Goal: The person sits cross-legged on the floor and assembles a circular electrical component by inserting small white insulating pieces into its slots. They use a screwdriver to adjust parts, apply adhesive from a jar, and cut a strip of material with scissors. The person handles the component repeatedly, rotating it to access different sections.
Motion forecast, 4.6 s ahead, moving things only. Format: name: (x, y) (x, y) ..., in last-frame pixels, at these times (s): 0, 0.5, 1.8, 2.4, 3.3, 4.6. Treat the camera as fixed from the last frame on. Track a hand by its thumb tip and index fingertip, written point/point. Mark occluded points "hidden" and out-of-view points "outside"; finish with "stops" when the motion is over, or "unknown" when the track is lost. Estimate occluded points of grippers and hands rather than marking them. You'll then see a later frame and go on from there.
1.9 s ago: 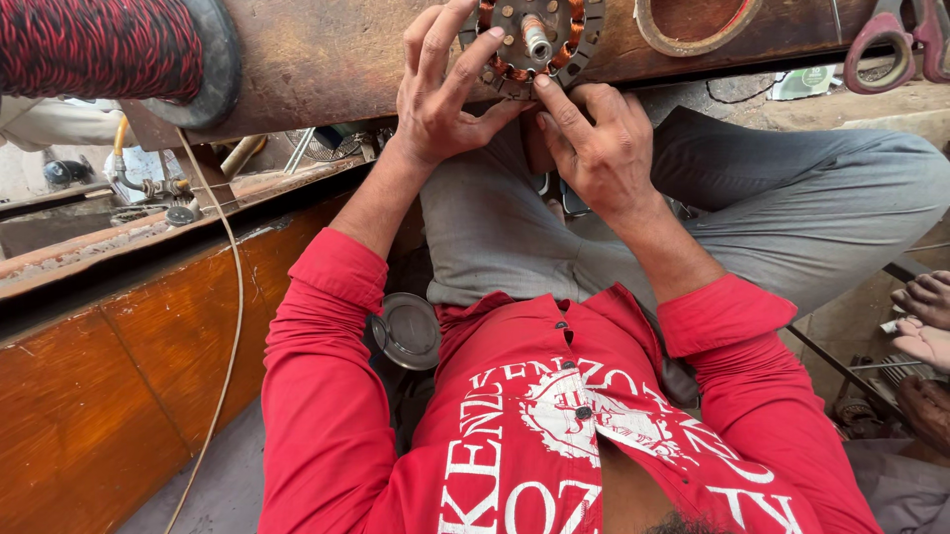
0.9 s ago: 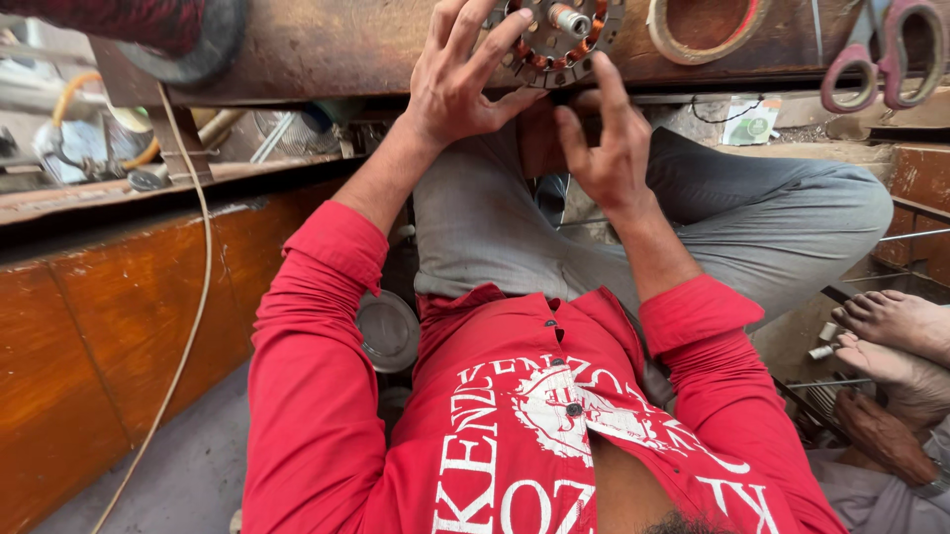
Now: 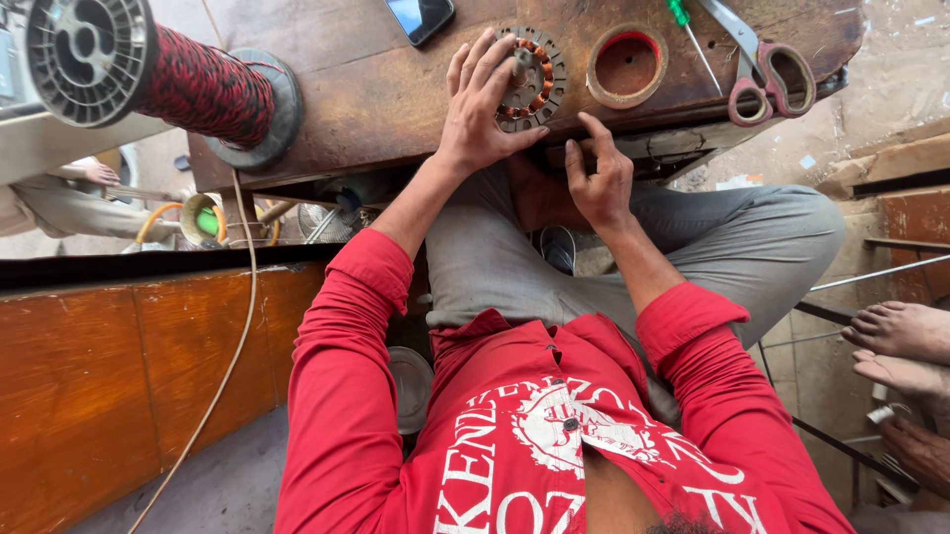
round copper-wound motor stator: (520, 79) (499, 71) (499, 74) (510, 71) (524, 68) (507, 34)
left hand: (541, 132)/(514, 59) (448, 35)/(488, 47) (462, 71)/(454, 39) (504, 89)/(452, 47) (508, 80)/(450, 39) (500, 51)/(434, 17)
right hand: (570, 145)/(584, 114) (570, 146)/(581, 117) (566, 146)/(576, 114) (566, 154)/(579, 116) (575, 144)/(590, 94) outside

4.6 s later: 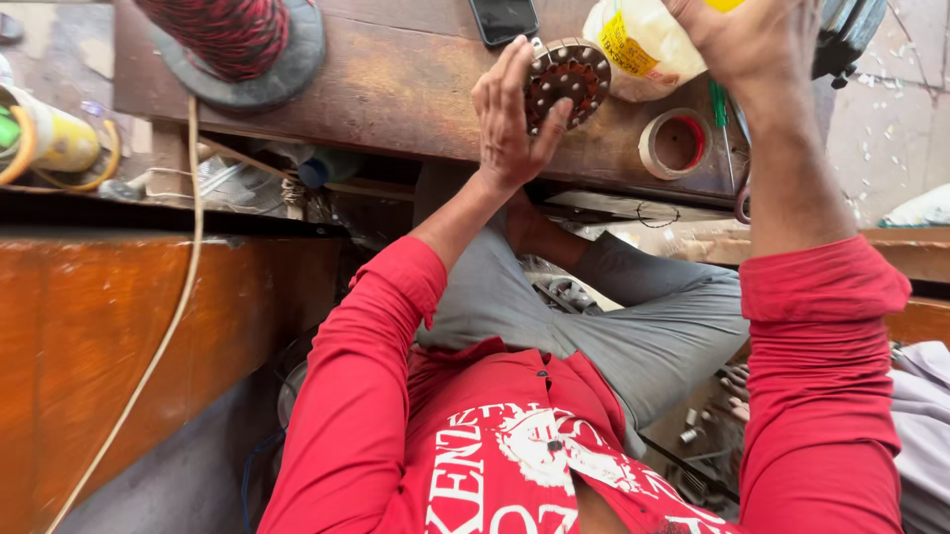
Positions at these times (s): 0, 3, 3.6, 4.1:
round copper-wound motor stator: (566, 85) (548, 138) stops
translucent plastic jar with yellow label: (647, 44) (652, 81) (650, 74) (654, 95)
yellow plastic jar lid: (723, 4) (734, 145) stops
left hand: (567, 102)/(524, 49) (655, 122)/(651, 5) (646, 120)/outside (646, 103)/(624, 50)
right hand: (670, 13)/outside (667, 69)/(687, 53) (686, 43)/(667, 22) (760, 105)/(759, 89)

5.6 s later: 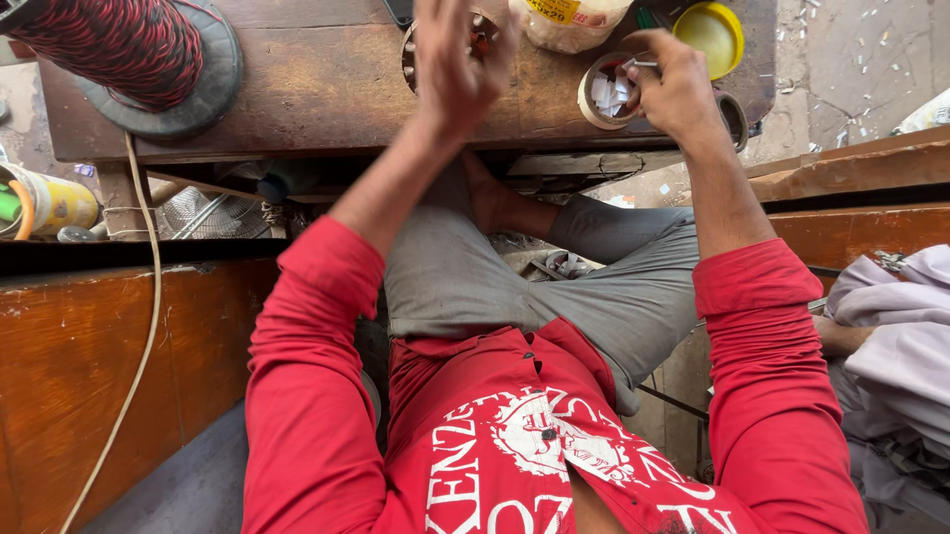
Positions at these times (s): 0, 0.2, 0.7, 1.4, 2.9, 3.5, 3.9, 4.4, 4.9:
yellow plastic jar lid: (708, 40) (708, 40) (708, 40) (708, 40) (708, 40) (708, 40) (742, 34) (668, 53) (573, 75)
left hand: (515, 36)/(502, 0) (555, 123)/(554, 98) (554, 188)/(559, 159) (531, 183)/(534, 179) (539, 192)/(542, 182) (551, 208)/(550, 196) (563, 204)/(565, 197) stops
right hand: (631, 66)/(625, 44) (637, 75)/(637, 64) (561, 182)/(561, 173) (556, 183)/(554, 173) (549, 187)/(545, 180) (690, 131)/(694, 122) (729, 83)/(732, 69) (649, 107)/(650, 94) (588, 124)/(588, 114)

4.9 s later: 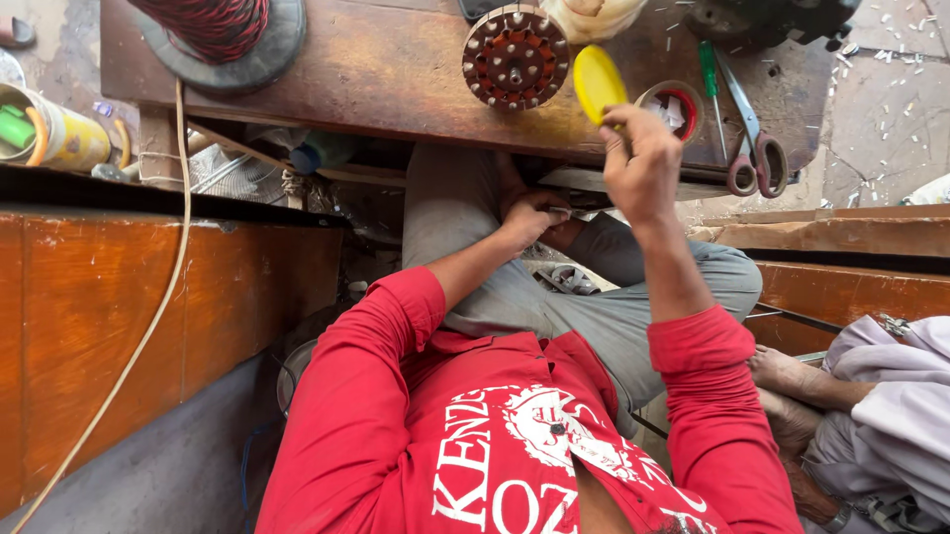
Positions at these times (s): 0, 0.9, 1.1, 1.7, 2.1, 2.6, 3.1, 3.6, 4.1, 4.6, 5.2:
scissors with pink handles: (750, 132) (750, 132) (750, 132) (764, 134) (773, 136) (579, 161) (590, 151) (600, 152) (609, 157) (639, 144) (630, 142)
small white insulating paper piece: hidden hidden hidden hidden hidden hidden (565, 98) (604, 110) (611, 116) (594, 66) (604, 55)
left hand: (571, 214)/(572, 209) (553, 226)/(554, 220) (533, 218)/(534, 208) (535, 217)/(536, 207) (521, 212)/(520, 204) (505, 181)/(507, 176) (545, 104)/(549, 86) (581, 107)/(585, 96) (586, 115)/(590, 106) (574, 65)/(582, 49) (582, 49)/(582, 39)
right hand: (609, 128)/(611, 119) (681, 149)/(687, 133) (712, 143)/(728, 112) (700, 148)/(742, 120) (671, 174)/(690, 144) (519, 206)/(537, 155) (524, 202)/(551, 148) (523, 206)/(564, 138) (532, 197)/(572, 140) (551, 173)/(593, 137) (548, 177)/(584, 137)

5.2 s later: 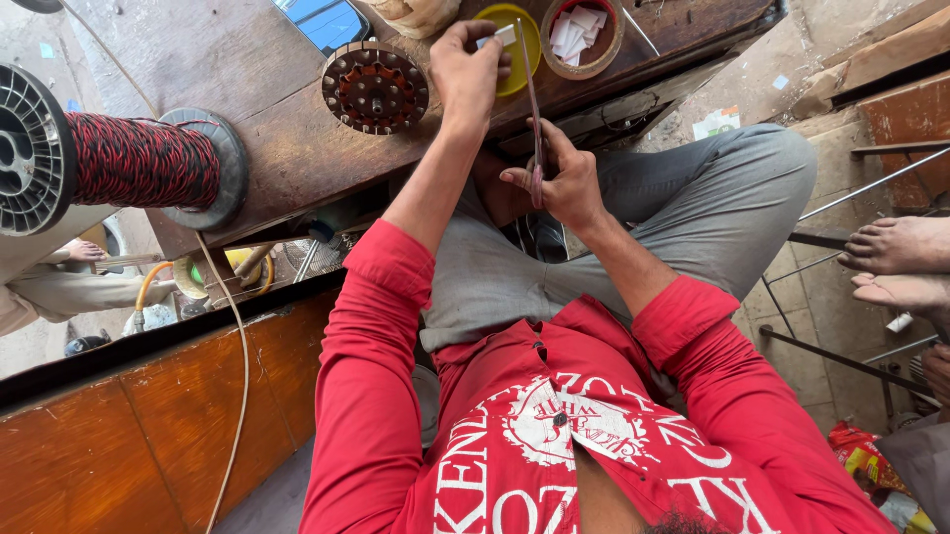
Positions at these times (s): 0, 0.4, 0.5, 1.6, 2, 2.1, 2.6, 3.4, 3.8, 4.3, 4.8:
scissors with pink handles: (536, 122) (540, 119) (541, 119) (542, 129) (540, 126) (541, 123) (543, 127) (570, 109) stops
small white insulating paper piece: (505, 36) outside (532, 1) stops
small white insulating paper piece: hidden hidden hidden (536, 83) (534, 84) (531, 82) (540, 95) (519, 28) (529, 34) hidden hidden
left hand: (494, 36)/(493, 25) (508, 1)/outside (507, 2)/outside (528, 84)/(532, 70) (525, 83)/(528, 70) (525, 81)/(528, 68) (529, 91)/(533, 79) (515, 19)/(517, 4) (552, 23)/(544, 11) (570, 43)/(564, 26) (556, 42)/(558, 30)
right hand: (505, 178)/(530, 120) (507, 178)/(535, 120) (508, 177)/(536, 120) (507, 189)/(531, 117) (508, 184)/(533, 118) (508, 180)/(532, 118) (507, 189)/(535, 112) (523, 162)/(560, 107) stops

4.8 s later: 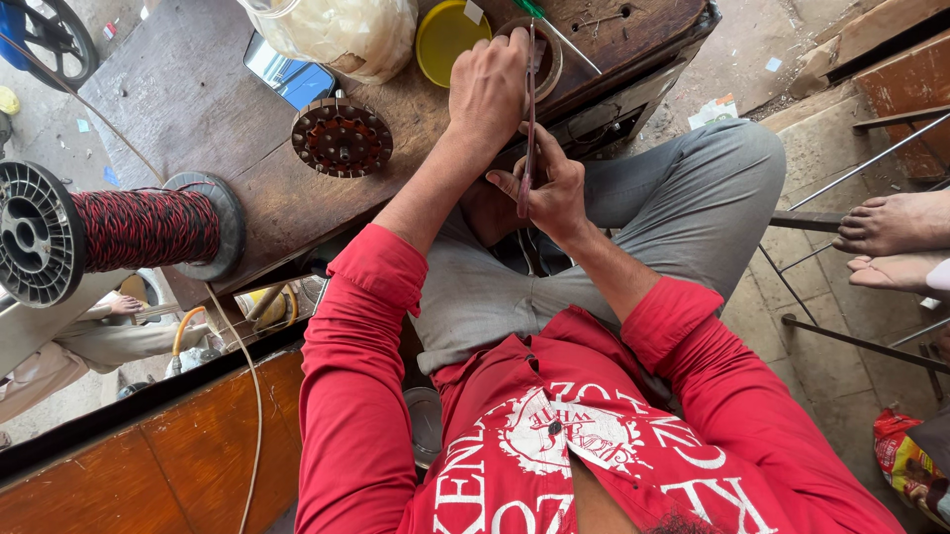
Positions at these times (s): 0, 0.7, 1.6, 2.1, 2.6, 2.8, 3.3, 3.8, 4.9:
scissors with pink handles: (531, 128) (530, 129) (530, 130) (523, 131) (521, 131) (520, 131) (494, 152) (496, 153) (519, 130)
small white insulating paper piece: hidden hidden (480, 77) (478, 101) (472, 100) (470, 102) (470, 105) (480, 119) (466, 36)
left hand: (508, 62)/(509, 52) (516, 53)/(514, 45) (470, 72)/(474, 47) (468, 91)/(476, 72) (465, 103)/(466, 82) (464, 103)/(468, 84) (462, 112)/(461, 92) (471, 121)/(472, 106) (455, 32)/(457, 39)
right hand: (491, 178)/(523, 121) (491, 177)/(522, 122) (490, 176)/(520, 123) (484, 176)/(514, 126) (483, 178)/(511, 125) (482, 179)/(509, 127) (467, 207)/(485, 145) (466, 212)/(486, 137) (484, 183)/(513, 129)

